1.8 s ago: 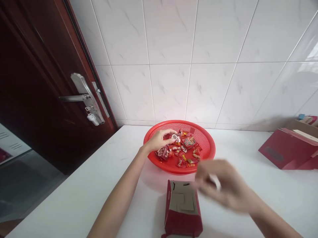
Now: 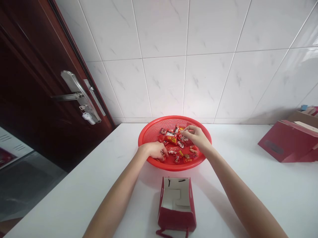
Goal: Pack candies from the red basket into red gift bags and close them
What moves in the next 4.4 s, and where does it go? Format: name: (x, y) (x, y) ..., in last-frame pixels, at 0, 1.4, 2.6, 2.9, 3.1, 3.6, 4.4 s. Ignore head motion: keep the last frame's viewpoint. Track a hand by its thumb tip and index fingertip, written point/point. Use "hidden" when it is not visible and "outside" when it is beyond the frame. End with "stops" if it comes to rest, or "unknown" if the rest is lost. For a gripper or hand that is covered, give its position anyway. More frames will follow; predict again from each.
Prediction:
orange-red wrapped candy: hidden (172, 151) (176, 135) stops
left hand: (162, 161)/(167, 160) (168, 153)/(169, 152) (177, 139)/(178, 130) (178, 139)/(178, 130) (180, 138)/(179, 131) (180, 139)/(179, 133) (181, 138)/(176, 139)
right hand: (179, 131)/(185, 135) (180, 133)/(182, 134) (177, 135)/(179, 133) (177, 136)/(178, 132) stops

